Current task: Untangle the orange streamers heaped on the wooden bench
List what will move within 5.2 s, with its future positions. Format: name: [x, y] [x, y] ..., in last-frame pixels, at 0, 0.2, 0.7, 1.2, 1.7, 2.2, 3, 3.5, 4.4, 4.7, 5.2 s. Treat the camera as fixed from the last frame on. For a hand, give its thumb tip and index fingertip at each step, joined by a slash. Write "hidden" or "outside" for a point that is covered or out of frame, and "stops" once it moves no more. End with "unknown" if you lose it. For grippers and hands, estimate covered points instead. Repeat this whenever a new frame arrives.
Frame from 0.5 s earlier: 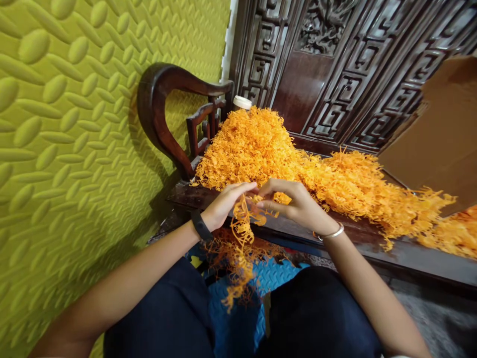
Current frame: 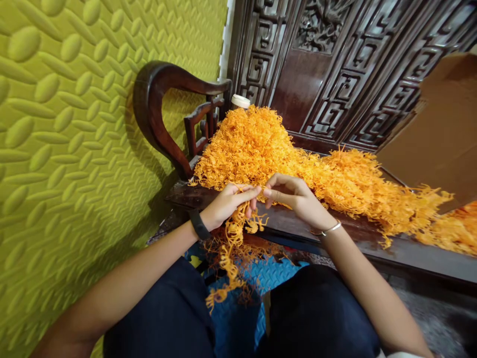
tangled bunch of orange streamers: [235, 237] [228, 244] [216, 256] [252, 229] [251, 218] [251, 220] [247, 216] [242, 211] [258, 219] [254, 243] [222, 257]
left hand: [263, 188]/[257, 209] [263, 192]/[245, 214] [247, 205]/[222, 221] [259, 184]/[261, 200] [254, 177]/[256, 191] [271, 202]/[264, 194] [247, 171]/[256, 179] [239, 165]/[248, 174] [270, 203]/[269, 205] [266, 207]/[259, 216] [255, 207]/[233, 216]
right hand: [262, 192]/[265, 195] [265, 196]/[266, 198] [289, 194]/[290, 195] [280, 168]/[282, 156] [264, 213]/[260, 197] [268, 187]/[272, 190] [275, 175]/[286, 176] [264, 184]/[283, 180] [262, 192]/[268, 195] [270, 193]/[271, 200] [295, 167]/[293, 187]

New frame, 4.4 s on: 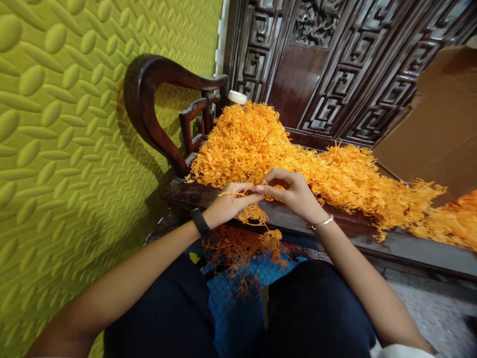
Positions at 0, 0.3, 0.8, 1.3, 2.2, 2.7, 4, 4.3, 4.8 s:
tangled bunch of orange streamers: [253, 215] [249, 238] [216, 252] [275, 210] [271, 210] [273, 205] [264, 204] [257, 204] [256, 221]
left hand: [265, 198]/[265, 201] [261, 203]/[254, 211] [249, 202]/[228, 211] [258, 179]/[260, 189] [268, 187]/[260, 196] [268, 198]/[264, 191] [264, 201]/[265, 190] [264, 201]/[264, 198] [261, 201]/[258, 213]
right hand: [257, 188]/[264, 191] [264, 188]/[266, 195] [289, 162]/[287, 182] [287, 160]/[296, 146] [263, 187]/[265, 193] [266, 184]/[266, 187] [262, 189]/[268, 190] [259, 189]/[265, 191] [260, 195]/[265, 200]

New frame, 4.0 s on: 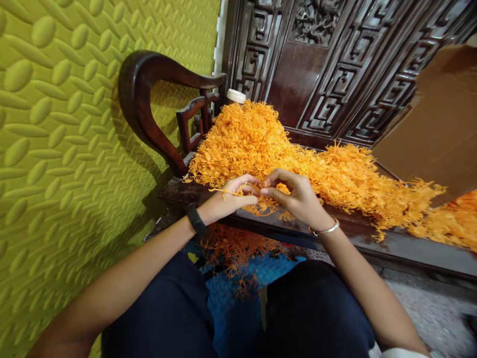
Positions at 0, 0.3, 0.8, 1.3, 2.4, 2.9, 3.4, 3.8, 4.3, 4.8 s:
tangled bunch of orange streamers: [262, 204] [255, 204] [254, 221] [261, 248] [244, 200] [252, 206] [256, 209] [254, 213] [238, 221] [225, 243]
left hand: [263, 201]/[264, 190] [263, 200]/[263, 198] [259, 202]/[256, 213] [264, 214]/[256, 229] [255, 180]/[248, 190] [271, 205]/[268, 185] [269, 195]/[266, 186] [263, 192]/[267, 188] [264, 200]/[252, 211] [242, 213]/[216, 223]
right hand: [260, 189]/[266, 190] [258, 189]/[263, 191] [258, 195]/[263, 200] [299, 159]/[301, 159] [263, 193]/[259, 190] [253, 193]/[252, 190] [254, 181]/[248, 182] [254, 184]/[256, 184] [258, 191]/[263, 190] [292, 174]/[293, 186]

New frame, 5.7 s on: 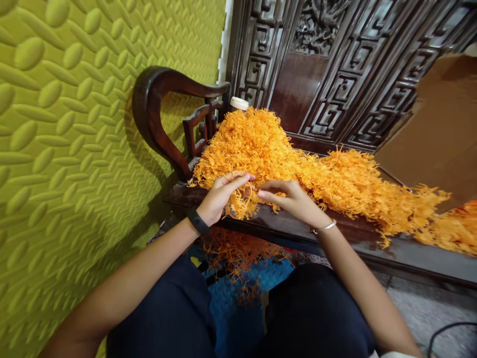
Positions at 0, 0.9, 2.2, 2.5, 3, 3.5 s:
tangled bunch of orange streamers: [241, 203] [236, 226] [251, 204] [252, 203] [251, 216] [246, 208]
left hand: [251, 176]/[256, 178] [260, 203]/[245, 217] [257, 184]/[259, 181] [260, 199]/[263, 181] [262, 207]/[264, 191] [253, 199]/[254, 183]
right hand: [258, 194]/[256, 197] [268, 203]/[265, 206] [270, 175]/[267, 160] [271, 184]/[268, 186] [257, 193]/[253, 192] [260, 194]/[253, 185]

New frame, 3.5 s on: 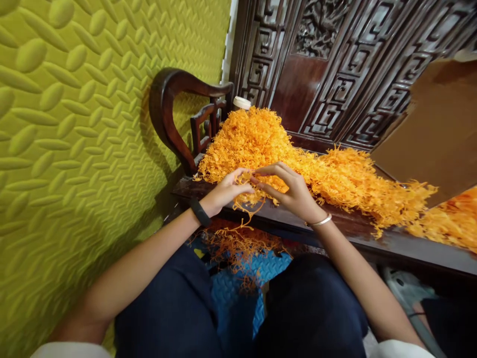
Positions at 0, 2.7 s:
tangled bunch of orange streamers: [249, 197] [234, 184]
left hand: [256, 189]/[257, 175] [242, 168]/[237, 155]
right hand: [262, 184]/[256, 176] [205, 271]/[210, 272]

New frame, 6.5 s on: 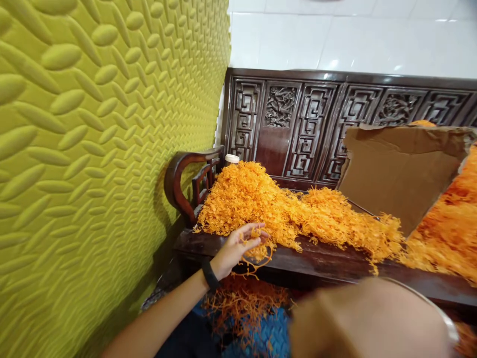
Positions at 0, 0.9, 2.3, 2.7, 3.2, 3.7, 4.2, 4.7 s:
tangled bunch of orange streamers: [256, 251] [246, 255] [248, 257] [245, 274] [235, 271] [240, 272] [237, 279] [233, 281]
left hand: [264, 240]/[266, 226] [259, 235]/[255, 232] [260, 234]/[256, 227] [264, 247]/[257, 248] [261, 253]/[250, 250] [263, 259]/[257, 256] [265, 254]/[263, 259] [255, 254]/[241, 265]
right hand: [291, 319]/[276, 319] [250, 226]/[254, 226] [256, 223]/[260, 227] [262, 228]/[263, 237] [251, 240]/[254, 243] [254, 248]/[263, 254] [255, 244]/[261, 251] [280, 211]/[283, 221]

